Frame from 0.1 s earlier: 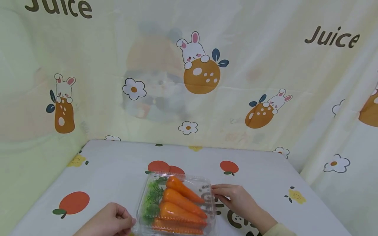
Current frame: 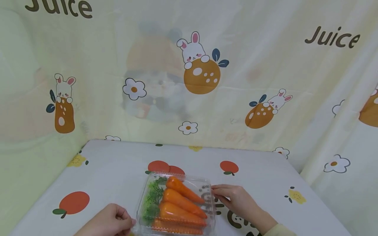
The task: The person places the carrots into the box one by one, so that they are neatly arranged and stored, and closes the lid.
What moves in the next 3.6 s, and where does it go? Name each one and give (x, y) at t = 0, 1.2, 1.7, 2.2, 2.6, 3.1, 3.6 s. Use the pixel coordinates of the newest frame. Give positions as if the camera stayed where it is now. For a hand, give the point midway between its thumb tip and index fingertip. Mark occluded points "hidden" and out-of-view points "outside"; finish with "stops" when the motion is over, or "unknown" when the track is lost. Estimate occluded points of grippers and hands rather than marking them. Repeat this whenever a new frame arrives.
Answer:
right hand: (219, 192) (230, 221) (224, 228) stops

